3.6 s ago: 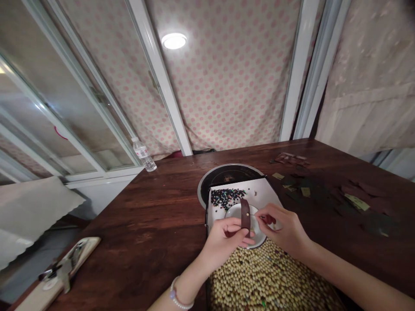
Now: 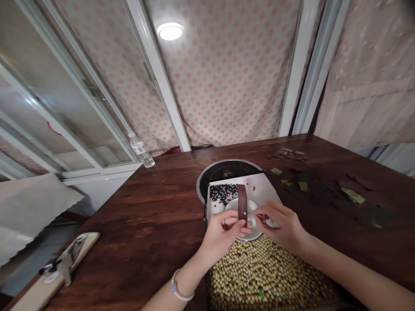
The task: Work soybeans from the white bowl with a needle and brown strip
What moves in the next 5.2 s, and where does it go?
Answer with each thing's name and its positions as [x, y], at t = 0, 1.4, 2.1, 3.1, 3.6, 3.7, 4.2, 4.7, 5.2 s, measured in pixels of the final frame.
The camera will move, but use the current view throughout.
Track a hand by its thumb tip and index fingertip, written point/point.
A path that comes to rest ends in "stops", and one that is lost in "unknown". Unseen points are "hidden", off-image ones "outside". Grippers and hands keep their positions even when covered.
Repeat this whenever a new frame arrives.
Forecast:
brown strip: [243, 204] [238, 200] [236, 200] [245, 199] [233, 190] [230, 190] [234, 192] stops
left hand: [252, 221]/[249, 220] [247, 217]/[245, 218] [244, 213]/[244, 217] [244, 215]/[250, 217] [237, 208]/[241, 209] [235, 207]/[240, 208] [237, 210]/[241, 208] stops
right hand: [257, 219]/[255, 224] [256, 220]/[253, 223] [257, 217]/[253, 221] [257, 219]/[252, 222] [260, 213]/[258, 217] [260, 218]/[259, 222] [280, 264]/[280, 270] [286, 260]/[282, 262] [278, 267]/[276, 268]

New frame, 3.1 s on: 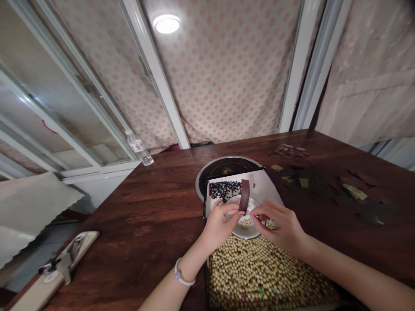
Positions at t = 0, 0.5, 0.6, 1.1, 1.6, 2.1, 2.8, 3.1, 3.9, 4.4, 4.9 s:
brown strip: [244, 197] [232, 188] [230, 188] [233, 190] [232, 189] [235, 189] [236, 190] stops
left hand: [243, 213]/[249, 215] [237, 206]/[241, 207] [234, 205]/[239, 206] [237, 208]/[241, 206] [236, 208]/[240, 205] [236, 208]/[241, 206] [237, 208]/[242, 206] [237, 208]/[242, 206] [236, 209]/[242, 206] [237, 209]/[242, 209] [235, 213]/[247, 214]
right hand: [257, 217]/[252, 221] [260, 211]/[258, 215] [260, 216]/[259, 220] [280, 262]/[281, 268] [286, 257]/[282, 260] [278, 265]/[276, 266] [285, 244]/[286, 250] [284, 247]/[284, 254] [281, 248]/[283, 254] [273, 249]/[281, 258] [259, 245]/[260, 251]

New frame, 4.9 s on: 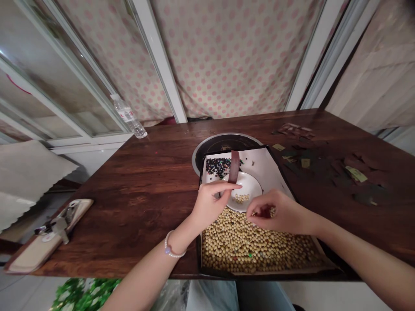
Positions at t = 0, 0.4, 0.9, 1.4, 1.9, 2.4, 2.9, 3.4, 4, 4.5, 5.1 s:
brown strip: [234, 168] [241, 181] [246, 186] [245, 185] [244, 183] [245, 184] [245, 184] [245, 185] [246, 184] [245, 184] [241, 182]
thin needle: hidden [249, 192] [250, 197] [251, 198] [251, 198] [252, 200] [253, 201] [254, 201] [253, 202] [252, 203] [250, 192]
yellow soybean: hidden [246, 193] [247, 195] [248, 198] [247, 198] [248, 200] [249, 201] [249, 202] [249, 202] [248, 202] [246, 198]
left hand: [230, 188]/[242, 190] [241, 198]/[248, 197] [249, 202]/[253, 203] [247, 202]/[251, 202] [246, 201]/[250, 201] [246, 203]/[250, 202] [247, 203]/[251, 202] [247, 204]/[251, 203] [247, 204]/[252, 203] [247, 207]/[252, 206] [244, 201]/[249, 200]
right hand: [251, 219]/[251, 224] [259, 196]/[255, 196] [259, 206]/[253, 201] [257, 203]/[254, 203] [262, 204]/[256, 203] [262, 205]/[258, 204] [263, 207]/[259, 206] [263, 206]/[260, 207] [261, 207]/[258, 207] [259, 205]/[256, 208] [254, 200]/[251, 202]

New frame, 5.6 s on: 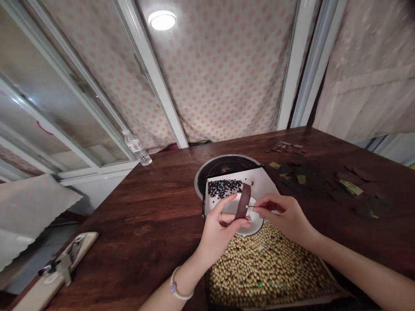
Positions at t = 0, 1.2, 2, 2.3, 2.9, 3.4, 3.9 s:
thin needle: [250, 206] hidden [250, 214] [251, 210] [250, 213] [249, 217] [249, 217]
yellow soybean: [246, 206] [242, 218] [245, 215] [246, 212] [246, 214] stops
left hand: [248, 221]/[237, 196] [251, 223]/[252, 218] [250, 223]/[253, 218] stops
right hand: [255, 210]/[255, 211] [257, 218]/[254, 224] [257, 219]/[253, 222] [259, 213]/[255, 213] [260, 214]/[255, 218] [261, 216]/[255, 222] [260, 216]/[255, 223]

